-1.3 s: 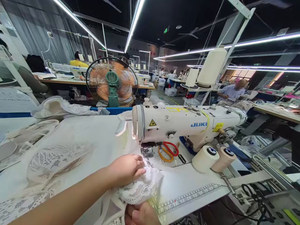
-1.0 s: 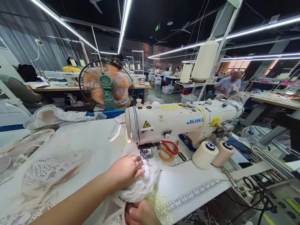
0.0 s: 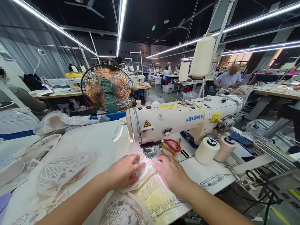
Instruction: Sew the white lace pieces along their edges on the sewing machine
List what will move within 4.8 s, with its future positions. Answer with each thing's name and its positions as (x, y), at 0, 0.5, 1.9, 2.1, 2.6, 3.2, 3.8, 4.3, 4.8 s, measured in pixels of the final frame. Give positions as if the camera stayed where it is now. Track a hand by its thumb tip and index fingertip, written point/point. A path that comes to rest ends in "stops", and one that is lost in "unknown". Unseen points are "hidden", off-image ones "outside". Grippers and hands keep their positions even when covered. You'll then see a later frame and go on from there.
white lace bra piece: (129, 194) (134, 202) (132, 178) stops
left hand: (134, 178)/(144, 167) (138, 189)/(147, 185) (137, 159)/(142, 158) (136, 158)/(141, 157) (136, 157)/(141, 155) (136, 161)/(142, 157) stops
right hand: (158, 172)/(149, 163) (151, 176)/(154, 179) (155, 178)/(148, 176) stops

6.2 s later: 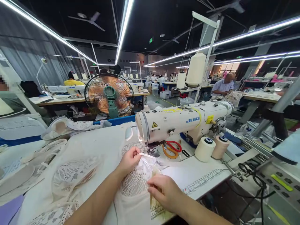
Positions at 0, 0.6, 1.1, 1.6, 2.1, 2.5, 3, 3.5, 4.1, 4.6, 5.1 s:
white lace bra piece: (136, 175) (142, 181) (144, 180) (145, 182) (146, 180) (147, 180) (146, 176) (146, 172) (143, 165) (145, 162) (144, 165)
left hand: (138, 155)/(141, 156) (139, 170)/(146, 161) (141, 165)/(146, 160) (147, 163)/(147, 166) (148, 165)/(150, 163) (148, 163)/(150, 163) (147, 163)/(147, 161) (146, 184)/(144, 159) (140, 169)/(139, 150) (139, 160)/(137, 147) (163, 208)/(159, 185)
right hand: (151, 190)/(147, 187) (157, 174)/(158, 179) (158, 171)/(158, 175) (159, 180)/(158, 183) (160, 179)/(159, 181) (159, 175)/(159, 179) (160, 171)/(158, 173) (163, 177)/(157, 176) (162, 176)/(151, 161) (164, 176)/(158, 173) (175, 192)/(171, 195)

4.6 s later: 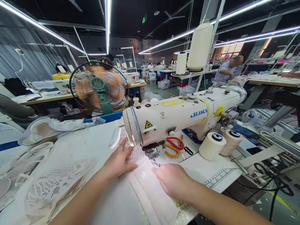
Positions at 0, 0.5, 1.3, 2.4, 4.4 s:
white lace bra piece: (142, 166) (140, 169) (137, 161) (133, 149) (129, 147)
white lace bra piece: (47, 205) (47, 205) (47, 205) (47, 205) outside
left hand: (134, 163)/(132, 148) (165, 223)/(159, 192) (162, 212)/(153, 200) (140, 172)/(147, 170) outside
right hand: (164, 182)/(158, 178) (178, 201)/(173, 206) (173, 191)/(169, 194) (156, 178)/(151, 167) (161, 185)/(159, 188)

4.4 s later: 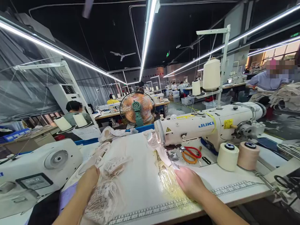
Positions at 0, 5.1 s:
white lace bra piece: (104, 184) (182, 206)
left hand: (100, 169)/(99, 179) (175, 199)/(171, 216)
right hand: (179, 176)/(178, 179) (187, 202)/(198, 207)

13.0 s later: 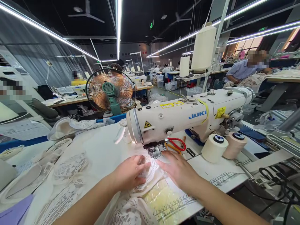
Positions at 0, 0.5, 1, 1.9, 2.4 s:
white lace bra piece: (135, 195) (137, 206) (137, 197) (134, 179) (133, 180)
left hand: (142, 181)/(150, 166) (151, 192)/(158, 186) (150, 180)/(156, 177) (139, 161)/(149, 159) (141, 166)/(143, 167)
right hand: (167, 170)/(157, 162) (162, 180)/(163, 185) (162, 180)/(157, 179) (164, 177)/(159, 180) (163, 174)/(158, 177)

